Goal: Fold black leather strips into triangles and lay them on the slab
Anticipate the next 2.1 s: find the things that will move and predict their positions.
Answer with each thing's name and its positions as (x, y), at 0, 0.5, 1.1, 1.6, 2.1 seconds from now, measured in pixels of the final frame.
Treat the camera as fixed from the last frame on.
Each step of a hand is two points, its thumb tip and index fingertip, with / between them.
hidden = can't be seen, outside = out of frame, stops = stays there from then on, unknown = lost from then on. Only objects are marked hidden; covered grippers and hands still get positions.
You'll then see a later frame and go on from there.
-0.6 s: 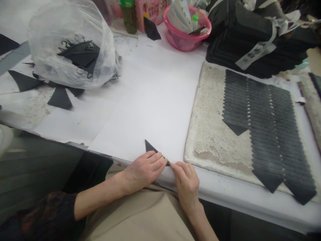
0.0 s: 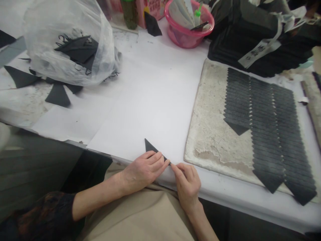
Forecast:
black leather piece: (154, 151) (155, 151) (153, 158) (160, 173) (164, 179)
left hand: (161, 168)/(170, 163) (161, 168)/(170, 163) (163, 174)/(168, 168) (166, 178)/(168, 181) (172, 181)/(172, 186)
right hand: (177, 170)/(171, 166) (177, 172)/(172, 165) (174, 175)/(171, 171) (175, 182)/(174, 179) (178, 183)/(176, 181)

